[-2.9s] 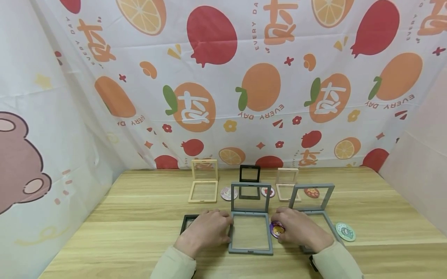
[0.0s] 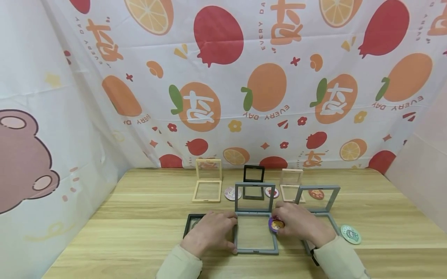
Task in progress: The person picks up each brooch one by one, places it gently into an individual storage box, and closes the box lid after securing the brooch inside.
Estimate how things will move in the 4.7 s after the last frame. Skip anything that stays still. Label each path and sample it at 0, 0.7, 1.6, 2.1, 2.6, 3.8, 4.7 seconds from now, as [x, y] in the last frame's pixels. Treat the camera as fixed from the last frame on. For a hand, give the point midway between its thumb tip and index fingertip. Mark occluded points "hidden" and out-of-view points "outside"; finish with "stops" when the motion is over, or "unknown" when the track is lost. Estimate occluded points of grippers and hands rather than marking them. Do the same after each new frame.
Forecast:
purple round cartoon brooch: [277, 225] [274, 226] [272, 227] [269, 228] [266, 229] [256, 230] [253, 230]
right hand: [264, 228] [261, 230] [260, 232] [257, 234] [256, 234] [243, 236] [242, 237]

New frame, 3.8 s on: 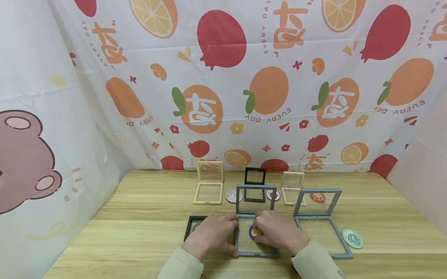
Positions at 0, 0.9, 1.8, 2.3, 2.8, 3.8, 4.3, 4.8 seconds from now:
left hand: [226, 244] [227, 244] [224, 231] [218, 212] [215, 203] [225, 195] stops
right hand: [245, 238] [243, 240] [250, 229] [260, 217] [262, 210] [258, 200] stops

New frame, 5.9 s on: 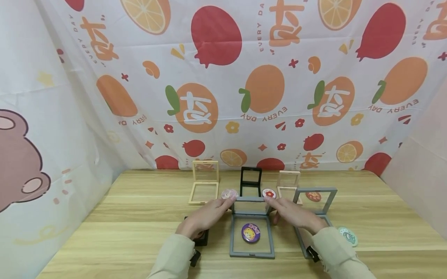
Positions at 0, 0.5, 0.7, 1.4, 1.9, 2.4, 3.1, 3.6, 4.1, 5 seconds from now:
left hand: [222, 199] [222, 203] [223, 205] [227, 213] [227, 217] [227, 220] [227, 223] [227, 225] [226, 226] [226, 230]
right hand: [255, 204] [255, 208] [255, 211] [254, 217] [253, 221] [253, 223] [254, 225] unknown

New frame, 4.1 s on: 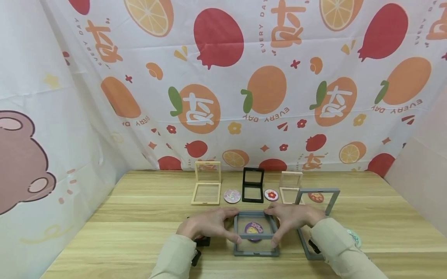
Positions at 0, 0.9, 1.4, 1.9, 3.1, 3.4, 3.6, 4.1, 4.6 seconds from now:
left hand: [228, 226] [228, 230] [228, 232] [228, 233] [227, 237] [227, 237] stops
right hand: [256, 228] [255, 231] [255, 232] [256, 233] [255, 237] [256, 239] stops

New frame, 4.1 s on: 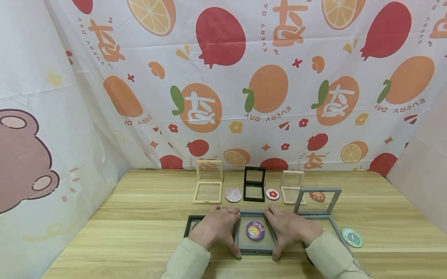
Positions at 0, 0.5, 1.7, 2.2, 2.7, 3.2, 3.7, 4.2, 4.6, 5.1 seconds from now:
left hand: [228, 238] [228, 239] [227, 241] [230, 239] [236, 244] [237, 245] [238, 235] [242, 225] [248, 228] [258, 231]
right hand: [257, 241] [257, 240] [257, 241] [256, 241] [256, 242] [256, 241] [256, 236] [260, 227] [265, 229] [276, 227]

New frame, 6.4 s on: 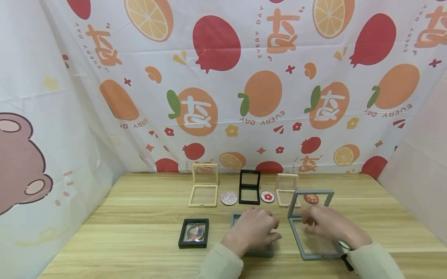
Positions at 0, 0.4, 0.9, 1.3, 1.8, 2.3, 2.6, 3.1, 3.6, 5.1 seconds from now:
mint green round brooch: [344, 243] [344, 243] [344, 243] [344, 243] [344, 243] [344, 243] [344, 243] [344, 243] [344, 238] [343, 233]
left hand: [266, 236] [270, 240] [276, 242] [279, 245] [284, 248] [287, 251] [290, 254] [292, 254] [291, 257] [288, 260]
right hand: [294, 229] [300, 231] [307, 232] [310, 233] [318, 238] [324, 235] [325, 235] [329, 236] stops

